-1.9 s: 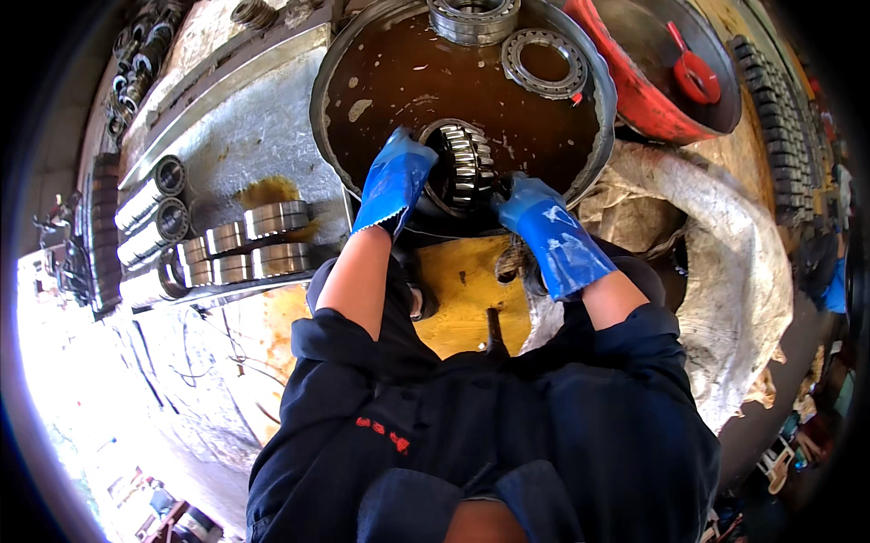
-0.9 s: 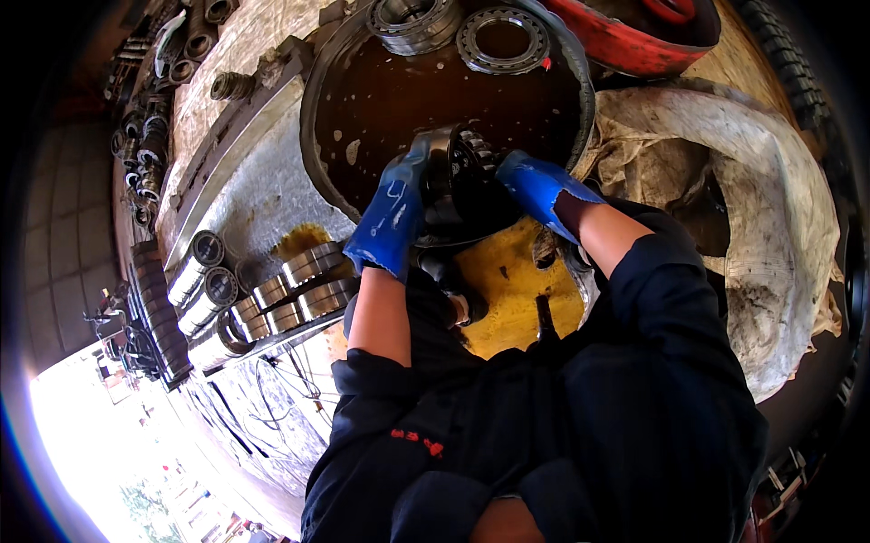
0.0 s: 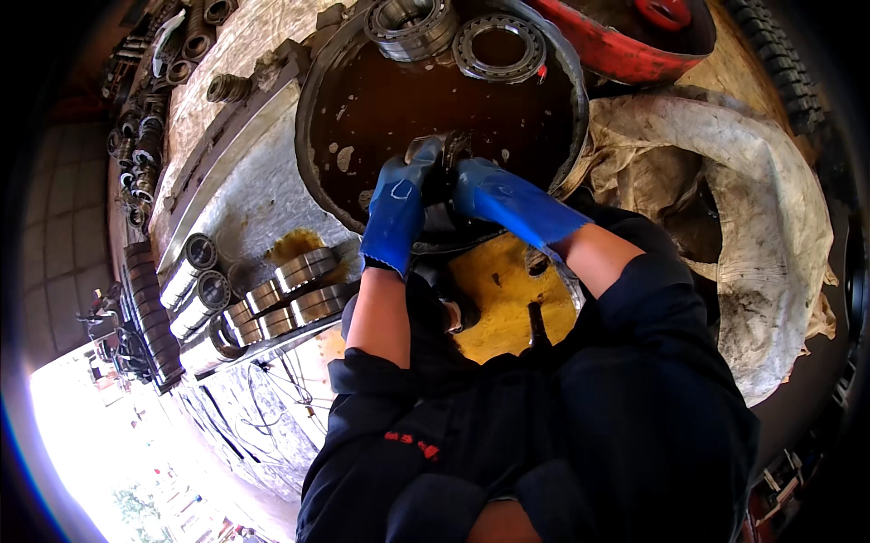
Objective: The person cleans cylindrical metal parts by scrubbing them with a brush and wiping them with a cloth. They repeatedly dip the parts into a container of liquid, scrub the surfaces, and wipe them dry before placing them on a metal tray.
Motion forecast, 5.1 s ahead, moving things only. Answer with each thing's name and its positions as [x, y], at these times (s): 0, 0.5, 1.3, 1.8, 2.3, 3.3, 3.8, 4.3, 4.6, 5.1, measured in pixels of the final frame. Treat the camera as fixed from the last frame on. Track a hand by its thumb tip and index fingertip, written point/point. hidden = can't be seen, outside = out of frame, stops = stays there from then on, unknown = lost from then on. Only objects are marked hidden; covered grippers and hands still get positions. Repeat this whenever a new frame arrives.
steel roller bearing: [442, 174] [435, 160] [464, 158] [431, 182] [426, 174] [455, 164] [423, 178] [464, 159] [420, 173] [447, 160]
brush with red-tipped handle: [540, 77] [540, 77] [531, 89] [459, 135] [451, 120] [479, 95] [475, 110] [487, 122] [462, 99] [505, 105]
left hand: [426, 176]/[422, 154] [459, 173]/[407, 152] [469, 180]/[437, 136] [458, 209]/[418, 169] [436, 209]/[410, 169] [453, 182]/[422, 150] [427, 213]/[384, 174] [468, 160]/[452, 151] [430, 198]/[392, 165] [447, 178]/[420, 146]
right hand: [440, 212]/[435, 189] [512, 96]/[533, 103] [514, 78]/[529, 80] [444, 145]/[459, 134] [432, 132]/[437, 133] [457, 105]/[465, 112] [462, 112]/[468, 120] [484, 123]/[491, 122] [440, 107]/[449, 112] [492, 102]/[499, 109]

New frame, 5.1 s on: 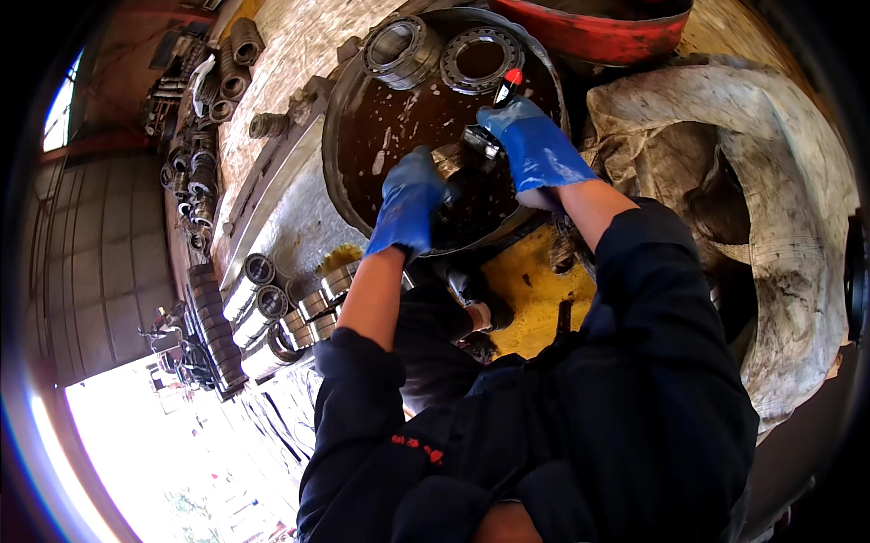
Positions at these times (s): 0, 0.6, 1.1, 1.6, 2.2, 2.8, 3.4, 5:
steel roller bearing: [450, 171] [431, 177] [441, 171] [436, 188] [433, 194] [440, 196] [445, 190] [434, 183]
brush with red-tipped handle: [493, 113] [461, 102] [482, 104] [445, 168] [448, 168] [447, 149] [490, 131] [458, 192]
left hand: [450, 188]/[426, 161] [442, 195]/[415, 167] [448, 200]/[418, 163] [426, 179]/[417, 177] [410, 186]/[412, 183] [395, 169]/[412, 170] [383, 175]/[414, 170] [445, 195]/[399, 193]
right hand: [479, 112]/[492, 117] [451, 104]/[466, 105] [465, 110]/[479, 110] [456, 182]/[461, 168] [443, 188]/[450, 183] [434, 142]/[441, 153] [475, 129]/[490, 133] [473, 199]/[460, 194]

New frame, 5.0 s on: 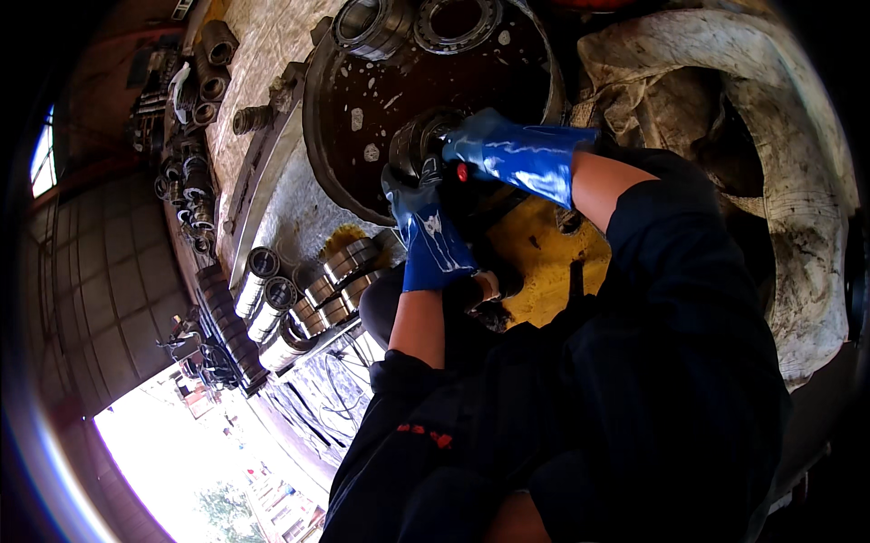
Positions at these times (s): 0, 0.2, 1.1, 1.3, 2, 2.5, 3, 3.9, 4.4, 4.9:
steel roller bearing: [426, 151] [434, 142] [422, 151] [434, 157] [423, 149] [436, 159] [438, 151] [436, 144] [438, 129] [431, 138]
brush with red-tipped handle: [451, 157] [464, 121] [458, 128] [458, 130] [456, 127] [458, 122] [481, 42] stops
left hand: [437, 161]/[390, 165] [436, 148]/[400, 154] [428, 162]/[397, 163] [413, 147]/[404, 137] [419, 168]/[396, 167] [401, 124]/[402, 121] [398, 140]/[417, 138] [405, 130]/[425, 127] [376, 141]/[398, 127] [375, 155]/[395, 137]
right hand: [468, 163]/[454, 158] [459, 146]/[465, 146] [466, 136]/[459, 133] [465, 150]/[460, 143] [459, 144]/[466, 137] [465, 126]/[468, 116] [428, 111]/[451, 97] [421, 161]/[427, 145] [407, 175]/[433, 148] [407, 190]/[437, 156]

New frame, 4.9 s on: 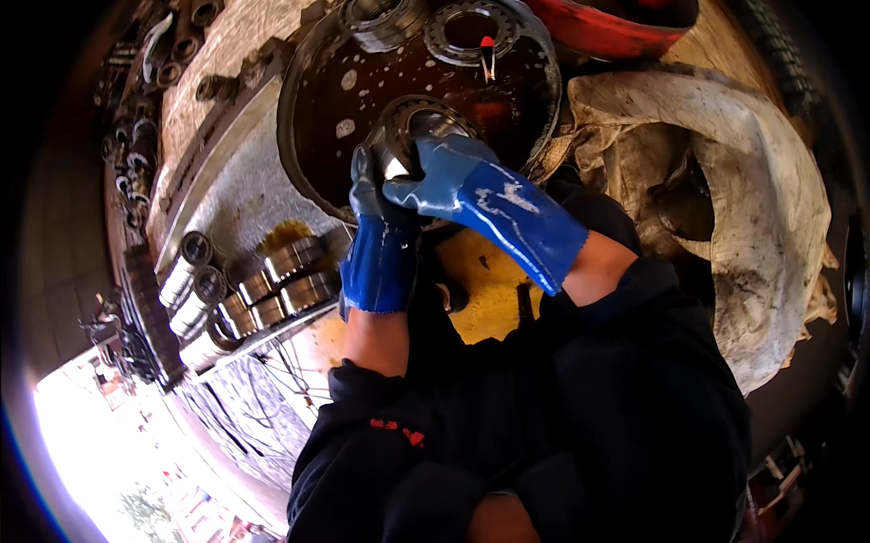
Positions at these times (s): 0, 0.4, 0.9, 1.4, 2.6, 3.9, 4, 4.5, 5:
steel roller bearing: [423, 143] [406, 152] [428, 130] [429, 120] [417, 141] [435, 111] stops
left hand: [358, 149]/[379, 135] [370, 152]/[399, 130] [393, 128]/[422, 119] [399, 120]/[420, 104] [393, 127]/[420, 117] [405, 114]/[428, 103] [404, 115]/[428, 105] [405, 116]/[430, 100] [397, 117]/[426, 106]
right hand: [393, 191]/[424, 162] [411, 178]/[423, 150] [440, 143]/[446, 125] [423, 144]/[439, 120] [412, 157]/[436, 136] [432, 119]/[453, 100] [434, 121]/[454, 102] [440, 125]/[458, 107] [442, 127]/[459, 107]

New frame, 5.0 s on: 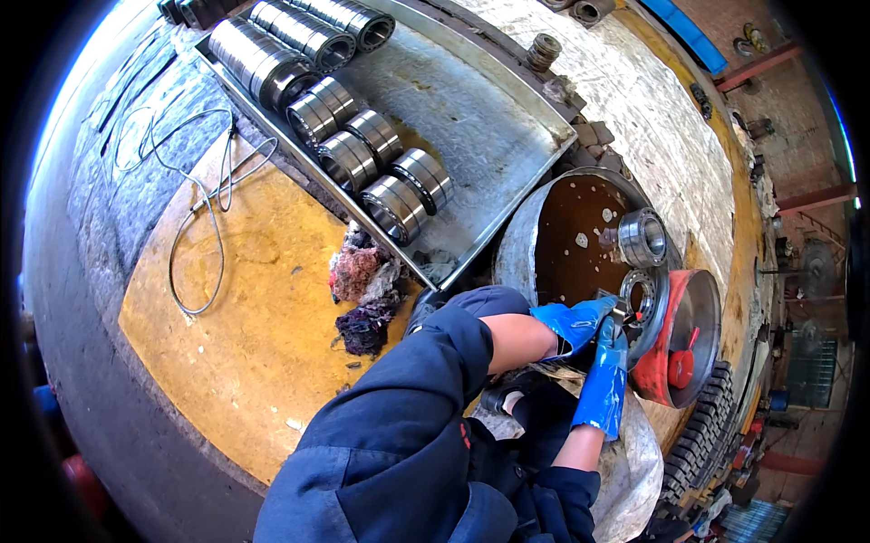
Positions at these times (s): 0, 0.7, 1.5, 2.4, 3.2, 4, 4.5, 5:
steel roller bearing: [613, 310] [613, 311] [611, 313] [614, 313] [562, 174] [476, 172] [502, 155] [502, 155]
left hand: [616, 297]/[624, 313] [614, 297]/[621, 311] [615, 301]/[625, 307] [610, 294]/[616, 310] [574, 185]/[590, 200] [485, 169]/[500, 176] [541, 158]/[537, 164] [615, 327]/[608, 331]
right hand: [603, 318]/[605, 316] [604, 318]/[605, 316] [604, 320]/[607, 322] [603, 316]/[605, 322] [588, 210]/[585, 223] [473, 187]/[474, 192] [543, 179]/[538, 175] [605, 334]/[590, 321]

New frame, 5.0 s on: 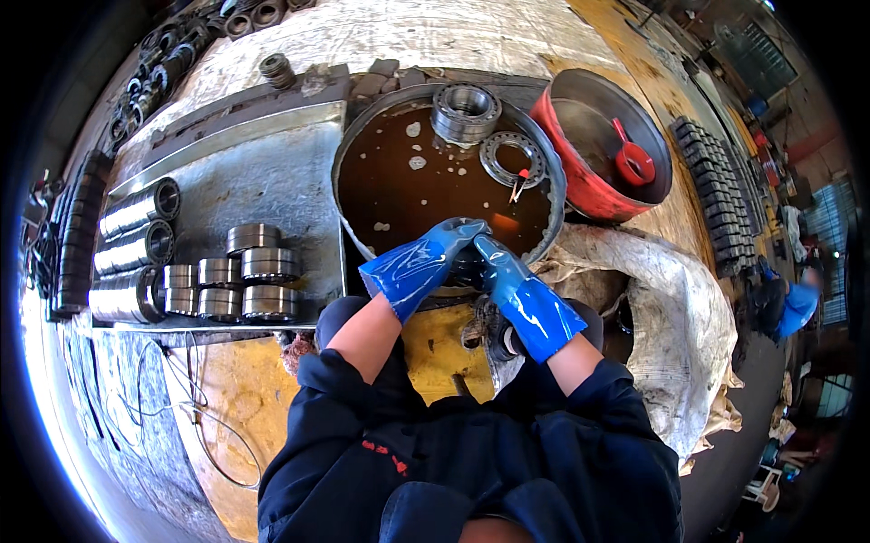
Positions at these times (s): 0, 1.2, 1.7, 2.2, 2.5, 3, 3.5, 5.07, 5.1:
brush with red-tipped handle: [518, 187] [541, 190] [527, 149] stops
steel roller bearing with slotted cage: [513, 159] [513, 159] [513, 158] [478, 199] [459, 223] [441, 235] [457, 226] [447, 224] [450, 224]
left hand: [482, 220]/[488, 226] [410, 163]/[415, 173] [410, 165]/[417, 172] [415, 167]/[419, 176] [402, 185]/[407, 183] [400, 234]/[403, 223] [420, 216]/[413, 200] [460, 229]/[436, 211] [461, 229]/[436, 212]
right hand: [481, 234]/[461, 235] [546, 176]/[564, 169] [500, 185]/[505, 172] [463, 231]/[470, 216] [437, 259]/[447, 245] [406, 268]/[405, 264] [419, 245]/[417, 247] [428, 273]/[425, 258] [428, 272]/[425, 257]

